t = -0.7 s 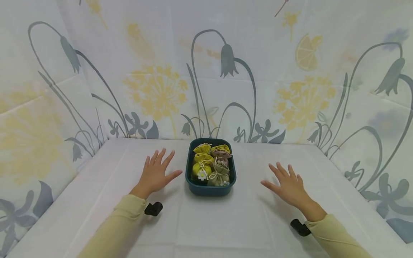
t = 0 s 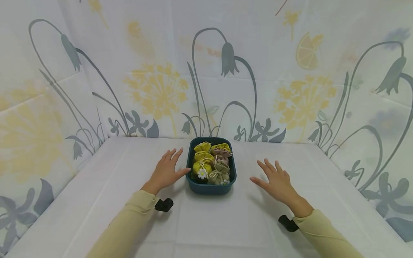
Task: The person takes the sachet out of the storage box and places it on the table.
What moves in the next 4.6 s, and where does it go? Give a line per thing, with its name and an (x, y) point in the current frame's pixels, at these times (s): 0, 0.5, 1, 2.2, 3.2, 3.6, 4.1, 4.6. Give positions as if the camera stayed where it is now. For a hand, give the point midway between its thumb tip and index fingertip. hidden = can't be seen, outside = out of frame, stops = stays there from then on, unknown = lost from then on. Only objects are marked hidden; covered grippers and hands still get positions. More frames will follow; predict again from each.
gray-green drawstring sachet: (219, 175) (219, 175) (219, 175) (219, 175) (218, 167) (225, 161) (239, 158) (248, 155)
right hand: (256, 169) (246, 167) (235, 165) (222, 166) (225, 151) (233, 143) (246, 142) (257, 140)

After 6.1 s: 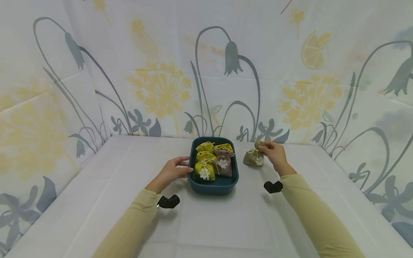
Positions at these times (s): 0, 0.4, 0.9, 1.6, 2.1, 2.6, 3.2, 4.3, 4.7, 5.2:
right hand: (261, 145) (265, 148) (272, 152) (269, 155) (258, 156) (245, 156) (234, 155) (221, 153) (223, 156) (228, 155)

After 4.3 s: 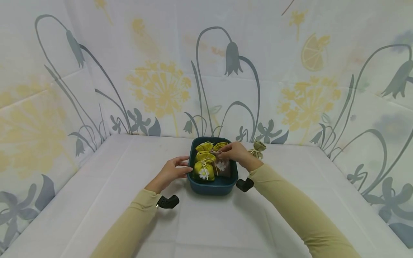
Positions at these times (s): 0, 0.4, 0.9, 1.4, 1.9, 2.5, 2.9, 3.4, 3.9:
pink drawstring sachet: (222, 166) (222, 166) (224, 166) (225, 163) (229, 162) (250, 165) (262, 166) (271, 164) (275, 162)
right hand: (220, 153) (223, 156) (227, 155) (232, 149) (240, 147) (259, 150) (270, 151) (281, 149) (284, 147)

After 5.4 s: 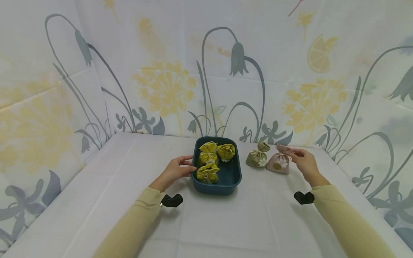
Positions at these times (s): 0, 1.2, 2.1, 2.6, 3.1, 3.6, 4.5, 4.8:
right hand: (290, 151) (282, 157) (262, 153) (250, 150) (239, 147) (232, 150) (233, 143) (234, 143)

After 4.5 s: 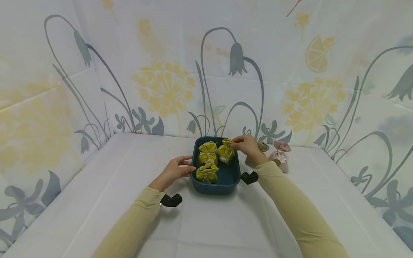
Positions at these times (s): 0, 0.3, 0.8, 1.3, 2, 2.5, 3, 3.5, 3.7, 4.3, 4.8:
yellow drawstring sachet: (226, 153) (226, 153) (230, 153) (243, 154) (258, 163) (260, 168) stops
right hand: (232, 143) (233, 143) (241, 141) (254, 141) (268, 154) (269, 158) (265, 158) (271, 157) (273, 157) (269, 159) (262, 159)

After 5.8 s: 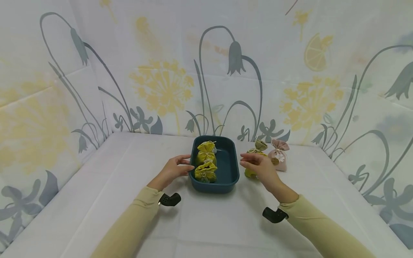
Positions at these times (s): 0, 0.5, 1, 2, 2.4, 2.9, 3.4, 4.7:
yellow drawstring sachet: (206, 173) (206, 173) (206, 173) (203, 175) (204, 173) (208, 172) (216, 170) (246, 175)
right hand: (242, 158) (230, 161) (220, 163) (207, 170) (212, 165) (217, 162) (225, 158) (258, 160)

